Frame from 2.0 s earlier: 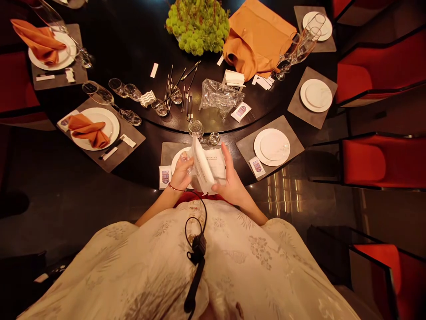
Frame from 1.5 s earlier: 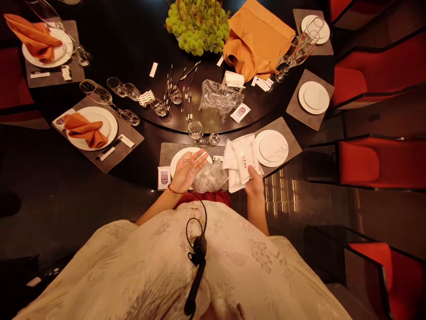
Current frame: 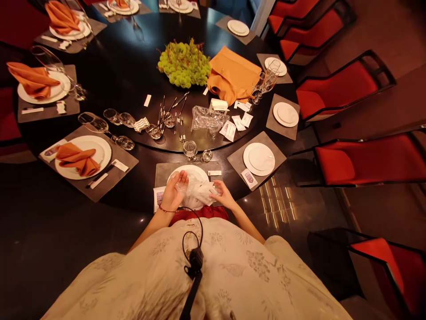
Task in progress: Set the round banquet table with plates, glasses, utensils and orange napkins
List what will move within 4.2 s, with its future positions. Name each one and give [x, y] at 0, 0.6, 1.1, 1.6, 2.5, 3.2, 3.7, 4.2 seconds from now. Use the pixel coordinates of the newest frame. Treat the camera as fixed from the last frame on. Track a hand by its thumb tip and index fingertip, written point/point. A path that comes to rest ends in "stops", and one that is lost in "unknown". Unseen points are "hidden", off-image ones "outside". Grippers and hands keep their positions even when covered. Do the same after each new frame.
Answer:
clear plastic bag of wipe packets: [198, 191] [193, 199] [188, 198] [191, 198] [182, 208] [191, 198] [187, 189] [171, 198]
left hand: [179, 171]/[178, 173] [170, 184]/[168, 183] [162, 185]/[161, 189] [172, 190]/[164, 191] [186, 197]/[177, 200] [182, 192]/[173, 204] [180, 184]/[167, 200] [161, 190]/[152, 208]
right hand: [210, 196]/[212, 182] [202, 203]/[205, 200] [207, 203]/[205, 198] [208, 184]/[204, 181] [178, 191]/[174, 186] [228, 136]/[237, 138] [228, 135]/[235, 139] unknown

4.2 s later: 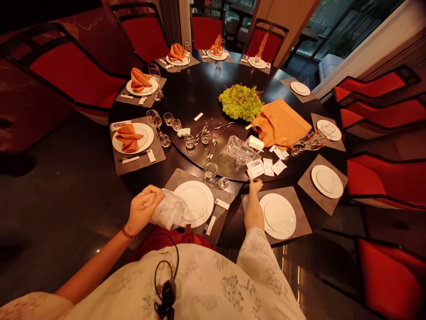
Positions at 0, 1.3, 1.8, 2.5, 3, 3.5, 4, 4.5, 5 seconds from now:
clear plastic bag of wipe packets: [168, 210] [173, 198] [175, 198] [182, 195] [182, 183] [200, 136] [243, 124] [238, 130] [235, 132]
white wipe packet with purple logo: hidden [186, 197] [195, 190] [182, 200] [175, 189] hidden hidden hidden hidden
left hand: [165, 197]/[148, 211] [177, 177]/[158, 184] [186, 179]/[166, 182] [188, 177]/[168, 181] [184, 166]/[164, 175] [211, 108]/[201, 110] [189, 152]/[187, 149] [192, 165]/[190, 162] [176, 173]/[175, 170]

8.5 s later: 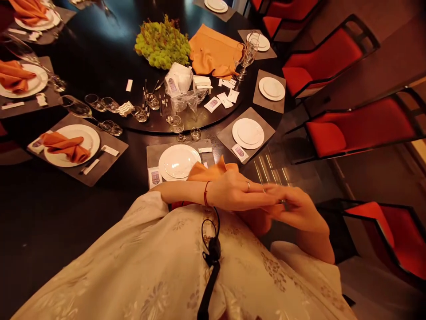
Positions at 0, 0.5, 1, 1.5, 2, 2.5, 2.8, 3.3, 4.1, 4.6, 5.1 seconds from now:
orange cloth napkin: [240, 196] [234, 202] [245, 187] [248, 175] [246, 168] [263, 140] [263, 133] [266, 116] [240, 144] [241, 140] [238, 150]
left hand: [261, 204]/[265, 199] [180, 214]/[171, 215] unknown
right hand: [272, 214]/[270, 202] [309, 210]/[305, 212] [273, 160]/[271, 169] [260, 157]/[260, 166] [276, 158]/[272, 163] [342, 137]/[347, 140] [312, 99]/[314, 95] [300, 135]/[296, 135] [251, 164]/[251, 165] [258, 152]/[257, 153] [250, 159]/[250, 160]

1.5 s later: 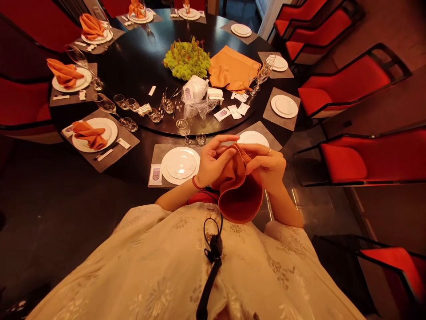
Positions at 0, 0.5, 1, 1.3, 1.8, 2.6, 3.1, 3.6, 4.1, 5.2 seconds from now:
orange cloth napkin: [238, 185] [242, 176] [266, 149] [271, 145] [278, 129] [243, 156] [245, 151] [240, 161] [239, 163] [244, 170]
left hand: [236, 151]/[240, 143] [238, 139]/[241, 138] [233, 107]/[230, 106] [265, 104]/[259, 100] [255, 134]/[248, 135] [227, 169]/[224, 168] [230, 155]/[228, 155] [227, 162]/[224, 162] [227, 157]/[226, 159] [240, 164]/[242, 165]
right hand: [240, 165]/[243, 174] [261, 169]/[258, 175] [329, 158]/[334, 161] [314, 119]/[317, 116] [300, 154]/[296, 153] [252, 177]/[252, 178] [260, 165]/[258, 166] [250, 172]/[251, 173] [253, 167]/[251, 169] [239, 168]/[236, 172]

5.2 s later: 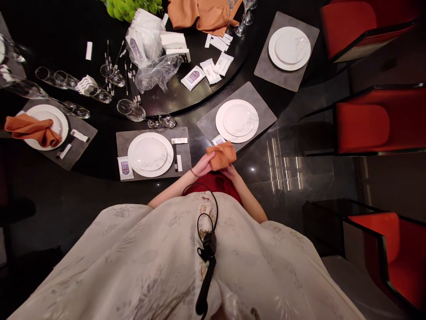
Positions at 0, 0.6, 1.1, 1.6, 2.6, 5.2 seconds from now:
orange cloth napkin: [222, 156] [212, 168] [203, 161] [202, 164] [134, 156] hidden
left hand: [214, 151]/[219, 151] [213, 156]/[214, 152] [202, 155]/[202, 152] [204, 161]/[205, 163] [176, 155]/[170, 150] unknown
right hand: [217, 154]/[213, 158] [219, 150]/[218, 151] [211, 162]/[214, 162] [208, 163]/[205, 157] [193, 153]/[190, 150] [254, 263]/[251, 265]

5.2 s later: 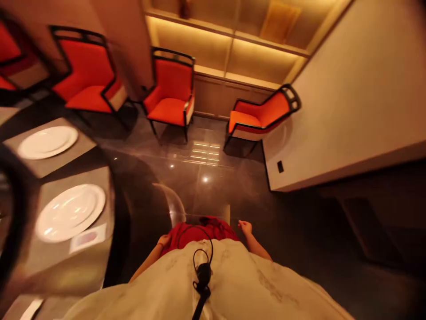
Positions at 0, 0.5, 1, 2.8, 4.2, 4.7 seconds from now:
red armchair with black frame: [256, 118] [256, 118] [256, 118] [241, 197] outside outside
right hand: [236, 222]/[238, 225] [259, 192]/[259, 193] unknown

